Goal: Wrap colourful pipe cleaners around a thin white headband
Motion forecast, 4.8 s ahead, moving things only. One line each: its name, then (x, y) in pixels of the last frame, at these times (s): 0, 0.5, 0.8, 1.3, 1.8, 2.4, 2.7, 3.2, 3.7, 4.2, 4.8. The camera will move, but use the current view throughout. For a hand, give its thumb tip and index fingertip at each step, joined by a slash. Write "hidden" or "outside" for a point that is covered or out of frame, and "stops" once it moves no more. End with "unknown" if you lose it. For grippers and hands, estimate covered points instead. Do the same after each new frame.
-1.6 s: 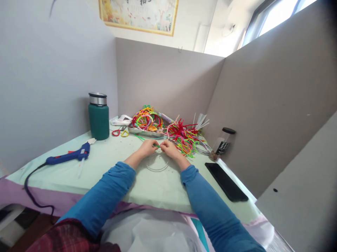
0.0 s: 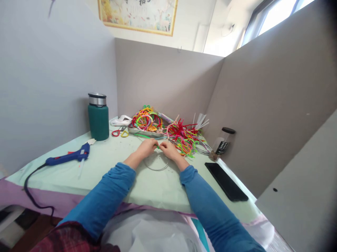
green pipe cleaner: (143, 138) (138, 140) (137, 143) (137, 143) (135, 147) (149, 156) stops

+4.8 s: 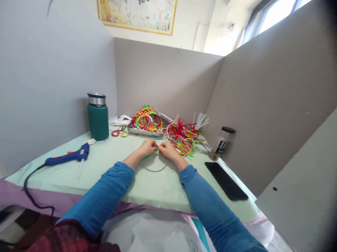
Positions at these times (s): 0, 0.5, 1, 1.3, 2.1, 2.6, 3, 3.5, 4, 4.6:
green pipe cleaner: (146, 157) (146, 156) (157, 147) (111, 166) (121, 159) (147, 153) (148, 153) (147, 154) (148, 153) (156, 147)

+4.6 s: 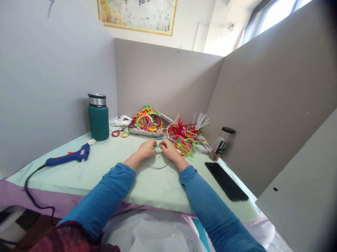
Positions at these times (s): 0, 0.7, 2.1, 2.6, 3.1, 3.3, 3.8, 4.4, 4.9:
thin white headband: (157, 167) (159, 167) (160, 160) (158, 165) (157, 166) (157, 166) (156, 167) stops
green pipe cleaner: (156, 147) (136, 140) (148, 153) (149, 148) (152, 140) (148, 136) (142, 139) (147, 132) (147, 131)
left hand: (154, 149)/(157, 146) (153, 146)/(157, 147) (163, 145)/(159, 148) (158, 134)/(155, 140) (150, 133)/(159, 133) (153, 142)/(158, 141) (158, 148)/(156, 147) stops
right hand: (162, 146)/(159, 146) (163, 147)/(161, 147) (168, 144)/(166, 145) (163, 145)/(161, 145) (163, 146)/(160, 147) (163, 146)/(160, 147) (161, 146)/(159, 147) stops

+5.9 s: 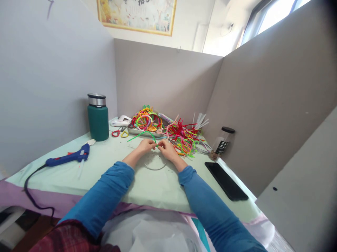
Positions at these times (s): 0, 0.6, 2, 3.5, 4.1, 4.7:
green pipe cleaner: (144, 132) (146, 133) (149, 132) (161, 131) stops
left hand: (159, 144)/(155, 149) (158, 145)/(153, 146) (157, 145)/(152, 146) (157, 143)/(160, 142) stops

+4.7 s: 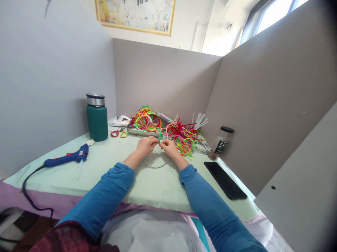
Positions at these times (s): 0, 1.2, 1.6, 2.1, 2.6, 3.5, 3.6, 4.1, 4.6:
green pipe cleaner: (158, 130) (153, 134) (155, 143) (156, 145) (156, 148) (147, 153) (147, 153) (147, 155) (147, 156)
left hand: (157, 143)/(160, 142) (156, 143)/(158, 142) (156, 144)/(157, 143) (157, 142)/(157, 142) (159, 142)/(156, 144) (158, 144)/(156, 147) stops

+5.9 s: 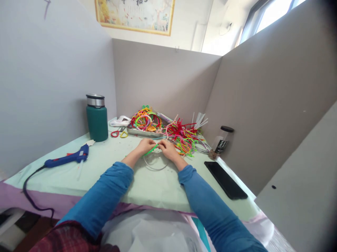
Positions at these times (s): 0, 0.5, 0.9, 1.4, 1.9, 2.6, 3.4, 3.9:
green pipe cleaner: (150, 151) (150, 148) (148, 137) (138, 143) (143, 140) (138, 143) (146, 157) (150, 160)

